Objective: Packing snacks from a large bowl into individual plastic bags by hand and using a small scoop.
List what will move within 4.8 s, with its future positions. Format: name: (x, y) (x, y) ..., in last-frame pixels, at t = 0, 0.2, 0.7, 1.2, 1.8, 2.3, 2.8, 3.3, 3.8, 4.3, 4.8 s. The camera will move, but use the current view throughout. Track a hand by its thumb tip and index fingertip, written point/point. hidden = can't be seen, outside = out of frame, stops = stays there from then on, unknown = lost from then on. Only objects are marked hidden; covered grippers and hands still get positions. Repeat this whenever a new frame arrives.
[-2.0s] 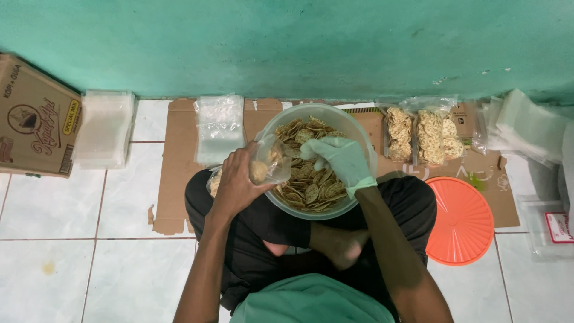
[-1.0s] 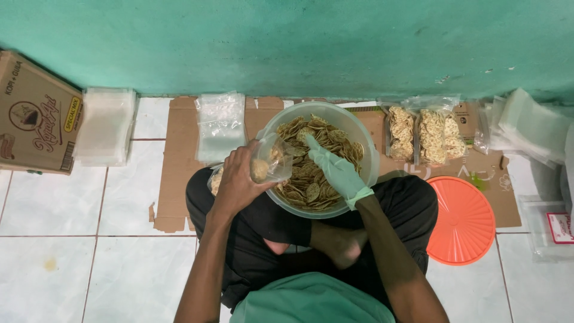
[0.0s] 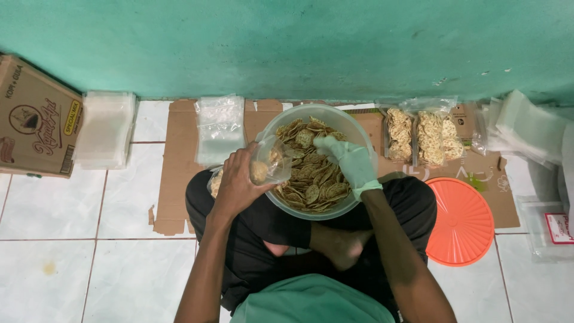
round golden chip: hidden hidden hidden (300, 144) (276, 158) hidden hidden hidden hidden hidden hidden
round golden chip: hidden hidden hidden hidden hidden hidden hidden hidden hidden (306, 145) (280, 153)
right hand: (327, 142)/(322, 138) (338, 123)/(329, 124) (329, 145)/(332, 136) (309, 146)/(311, 136) (277, 161)/(275, 150) (309, 164)/(303, 153) (296, 164)/(301, 154) (292, 162)/(301, 152) (302, 153)/(308, 149) (313, 142)/(314, 131) (291, 149)/(289, 139)

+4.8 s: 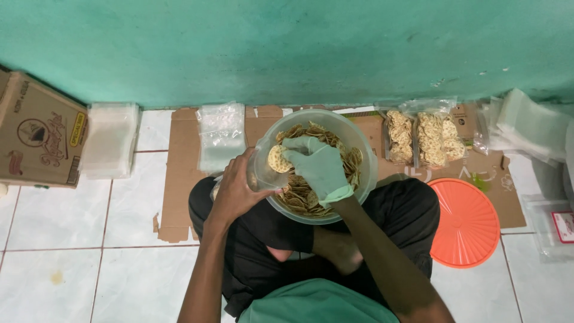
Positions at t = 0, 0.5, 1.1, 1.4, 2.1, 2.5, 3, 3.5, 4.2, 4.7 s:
round golden chip: (279, 159) (272, 167) (263, 177) (263, 179) hidden hidden hidden hidden hidden hidden
round golden chip: hidden hidden hidden hidden hidden hidden (310, 162) (303, 146) (273, 170) hidden
right hand: (290, 155)/(287, 145) (288, 151)/(285, 145) (310, 173)/(310, 153) (306, 171)/(314, 159) (311, 166)/(312, 165) (314, 161)/(314, 157) (314, 160)/(313, 153) (319, 152)/(313, 142) (286, 165)/(274, 156) (310, 150)/(302, 148)

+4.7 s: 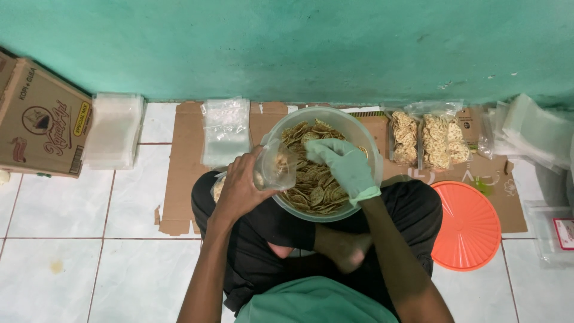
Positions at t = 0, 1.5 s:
right hand: (315, 149)/(308, 146) (311, 188)/(309, 184)

